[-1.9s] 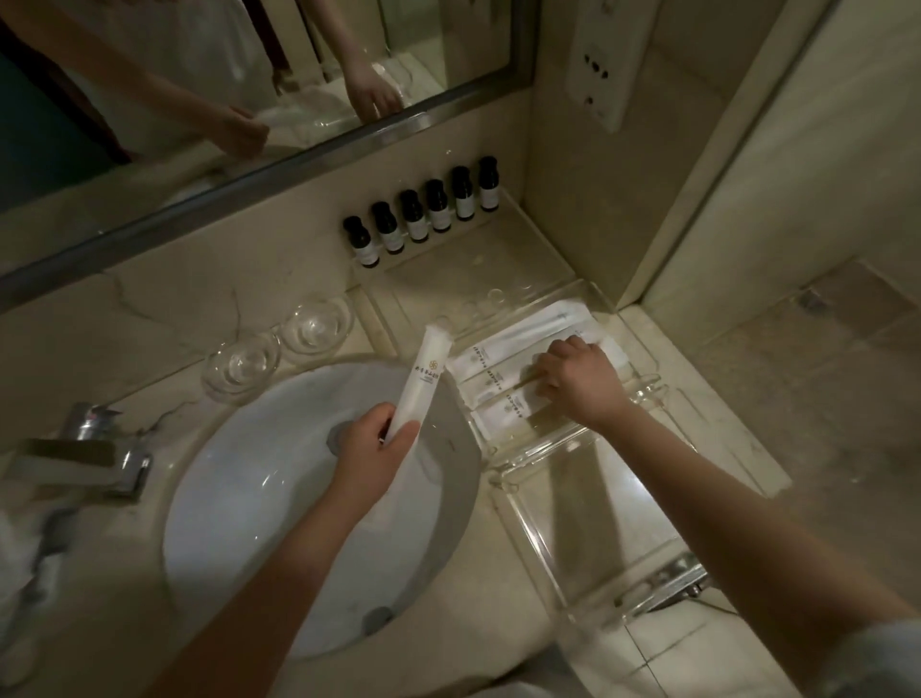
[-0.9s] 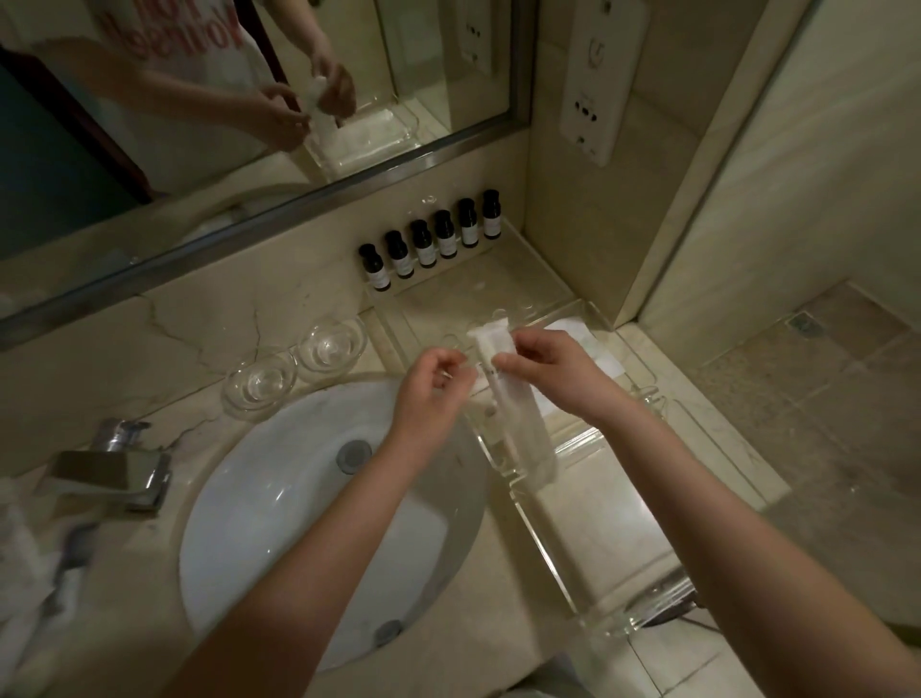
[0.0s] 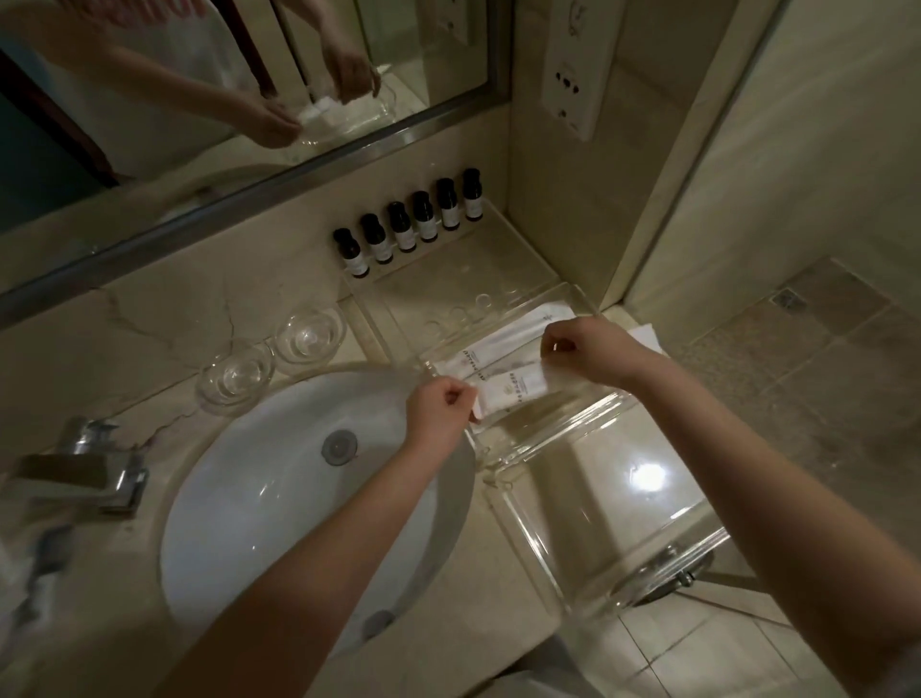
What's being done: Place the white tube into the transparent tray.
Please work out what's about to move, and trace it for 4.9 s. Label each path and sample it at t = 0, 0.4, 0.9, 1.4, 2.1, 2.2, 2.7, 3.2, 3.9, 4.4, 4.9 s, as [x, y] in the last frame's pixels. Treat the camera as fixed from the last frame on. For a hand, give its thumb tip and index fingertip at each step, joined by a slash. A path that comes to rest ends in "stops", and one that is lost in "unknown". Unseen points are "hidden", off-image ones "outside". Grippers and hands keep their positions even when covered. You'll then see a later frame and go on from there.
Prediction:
long white sachet: [561, 371] [551, 396] stops
long white sachet: hidden hidden hidden hidden outside outside outside outside outside [168, 584] [486, 488]
long white sachet: hidden hidden hidden hidden outside outside outside outside outside [120, 585] [380, 487]
left hand: [468, 390]/[473, 400] [477, 424]/[469, 423] [529, 453]/[511, 415] [511, 427]/[477, 383] [293, 471]/[289, 450] [213, 530]/[214, 506] outside outside outside [122, 592]/[131, 592] [384, 494]/[384, 493]
right hand: [547, 355]/[545, 360] [551, 387]/[555, 395] [551, 424]/[549, 420] [523, 394]/[525, 353] [366, 454]/[356, 408] [293, 504]/[278, 463] [4, 633]/[6, 607] outside outside [228, 587]/[221, 573] [505, 471]/[508, 481]

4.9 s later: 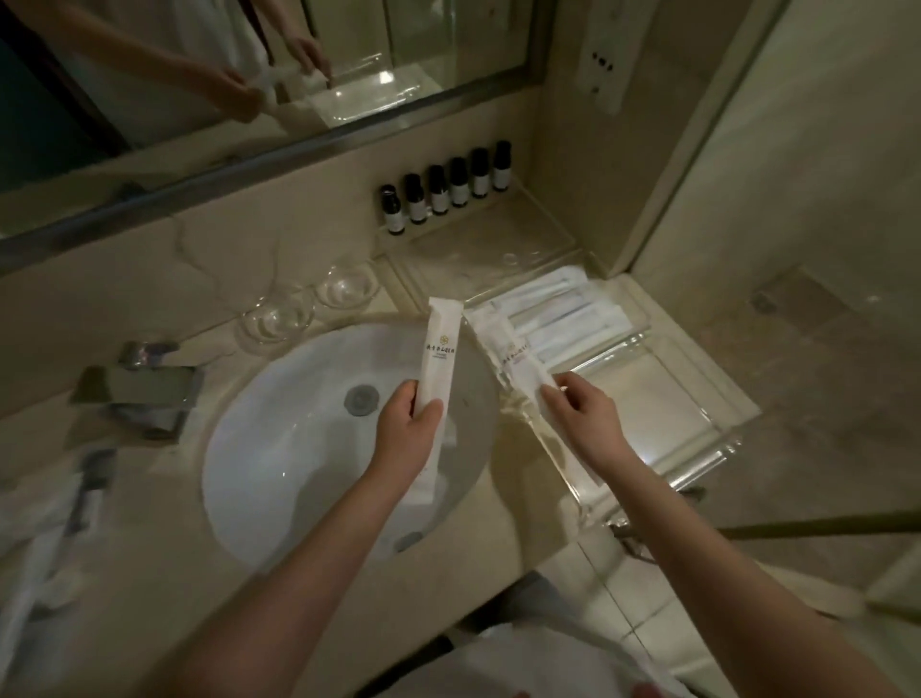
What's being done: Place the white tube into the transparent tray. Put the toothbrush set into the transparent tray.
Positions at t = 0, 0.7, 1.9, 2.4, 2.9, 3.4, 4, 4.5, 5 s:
long white sachet: [535, 386] [603, 401] [616, 382] stops
long white sachet: [432, 399] [512, 394] [552, 326] [578, 376] [620, 410] [611, 412] [637, 401] stops
left hand: [437, 403]/[436, 403] [525, 394]/[527, 390] [576, 324]/[586, 318] [532, 364]/[540, 360] [589, 440]/[591, 410] [584, 438]/[596, 407] [525, 400]/[519, 378] [237, 495]/[217, 468] outside
right hand: [541, 389]/[542, 399] [606, 396]/[595, 389] [568, 399]/[560, 390] [648, 381]/[651, 372] [670, 387]/[686, 373] [656, 415]/[656, 403] [580, 400]/[580, 366] [318, 453]/[307, 421] [118, 526]/[116, 500]

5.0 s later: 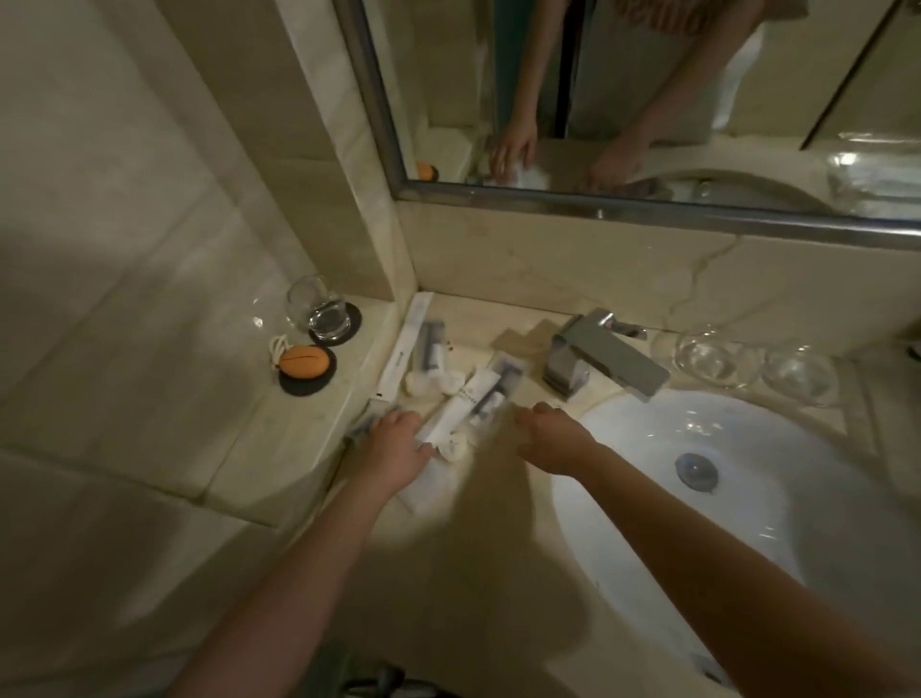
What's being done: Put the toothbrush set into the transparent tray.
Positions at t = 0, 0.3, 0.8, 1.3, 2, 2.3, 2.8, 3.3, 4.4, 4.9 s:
long white sachet: [450, 414] [445, 409] [423, 398] [481, 416] [821, 510] [864, 473] outside outside [869, 396] [895, 422]
razor kit in frosted pouch: [497, 391] [497, 391] [497, 404] [563, 431] outside outside outside outside outside outside
left hand: [428, 442]/[417, 424] [448, 434]/[434, 415] [425, 409]/[419, 404] [487, 424]/[474, 417] [818, 522]/[794, 514] [859, 487]/[831, 480] outside outside [880, 410]/[853, 410] [911, 440]/[877, 430]
right hand: [518, 444]/[517, 419] [492, 411]/[489, 359] [491, 421]/[497, 400] [539, 425]/[556, 423] outside outside outside outside outside outside

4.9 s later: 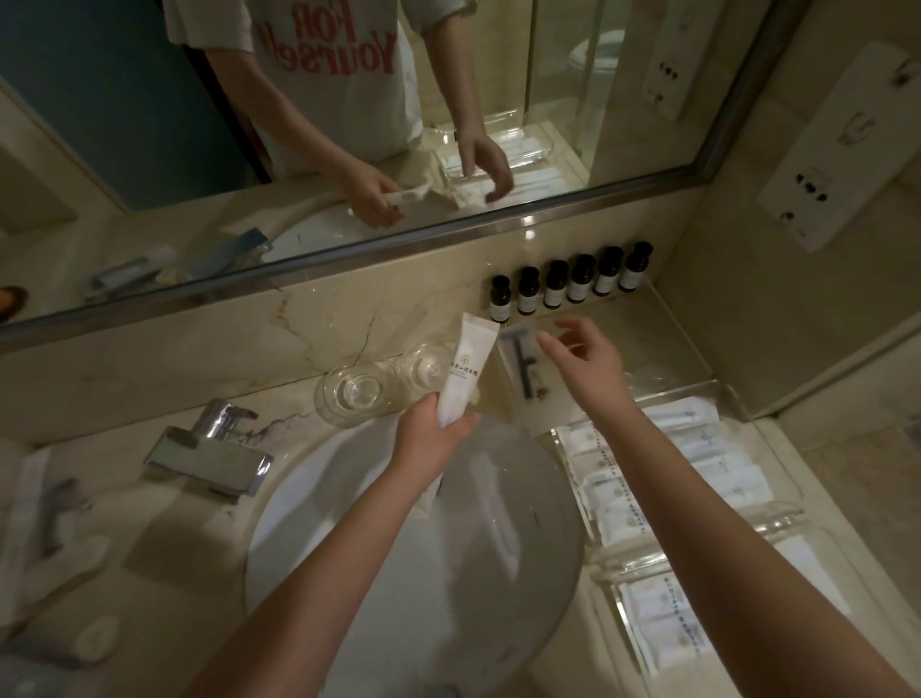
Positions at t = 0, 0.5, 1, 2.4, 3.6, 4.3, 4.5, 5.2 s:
long white sachet: [452, 409] [622, 501] [675, 481] [734, 658] [734, 647] [791, 643] stops
left hand: [477, 414]/[462, 412] [611, 536]/[616, 529] [719, 531]/[726, 540] outside/[730, 668] [697, 693]/[716, 638] [507, 615]/[494, 568] [326, 627]/[323, 583] outside
right hand: [538, 334]/[550, 323] [697, 450]/[694, 459] [818, 586]/[793, 577] [855, 656]/[870, 639] [799, 676]/[812, 647] [593, 596]/[599, 546] [398, 619]/[402, 569] [58, 667]/[72, 617]

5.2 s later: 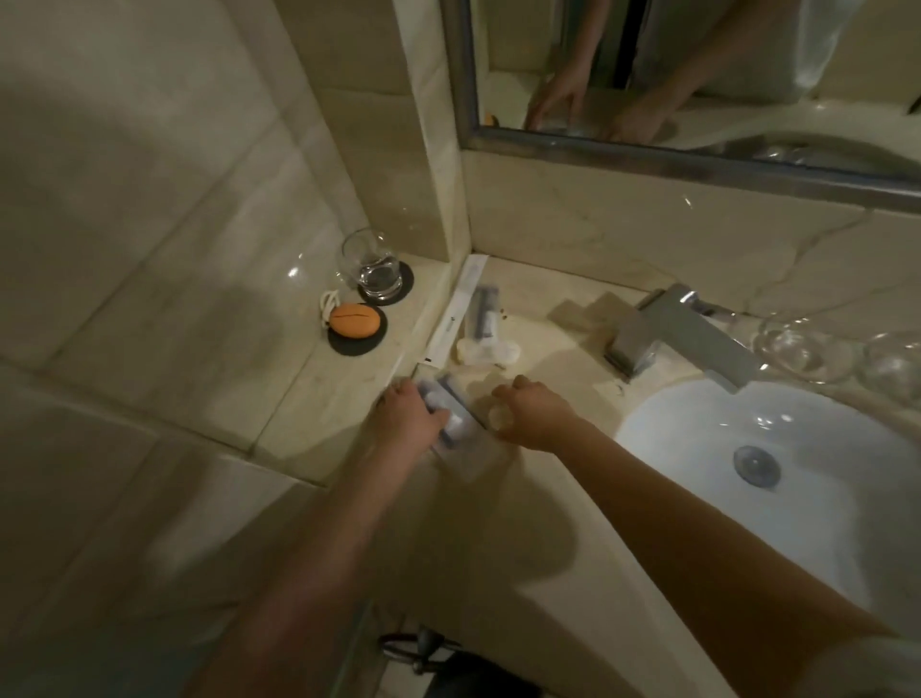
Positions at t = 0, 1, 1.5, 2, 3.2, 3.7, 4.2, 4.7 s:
razor kit in frosted pouch: [453, 423] [597, 436] [863, 473] [863, 419] outside outside outside outside
small round white box: [499, 416] [693, 415] outside hidden outside stops
left hand: [445, 409]/[410, 384] [601, 373]/[573, 384] [896, 412]/[836, 411] [885, 366]/[840, 370] outside outside outside outside
right hand: [494, 424]/[496, 395] [665, 430]/[673, 410] outside outside outside outside outside outside

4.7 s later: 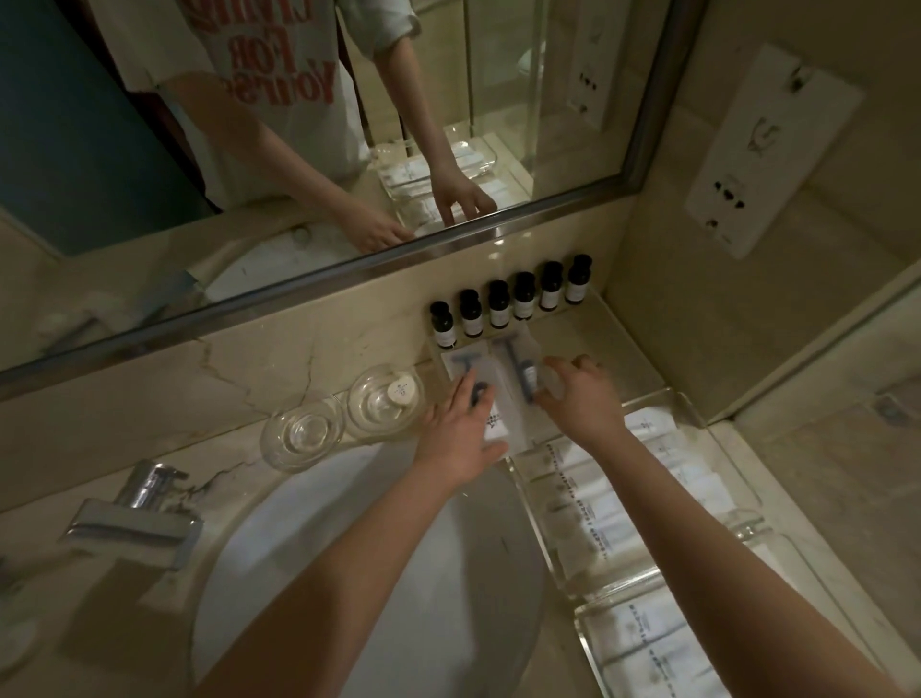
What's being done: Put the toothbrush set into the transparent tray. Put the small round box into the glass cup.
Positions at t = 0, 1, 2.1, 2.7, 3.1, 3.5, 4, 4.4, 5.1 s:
razor kit in frosted pouch: outside outside outside outside [172, 592] [348, 522] [450, 485] [481, 460] [574, 384]
small round white box: hidden hidden outside outside outside [203, 589] hidden hidden hidden
left hand: [504, 438]/[488, 379] [393, 484]/[383, 445] outside outside outside [224, 608]/[218, 578] [423, 482]/[408, 502] [433, 431]/[420, 465] [548, 367]/[536, 376]
right hand: [538, 392]/[544, 361] [459, 467]/[464, 417] outside outside [141, 645]/[146, 650] [350, 576]/[336, 562] [486, 526]/[475, 490] [508, 497]/[499, 517] [591, 396]/[589, 397]

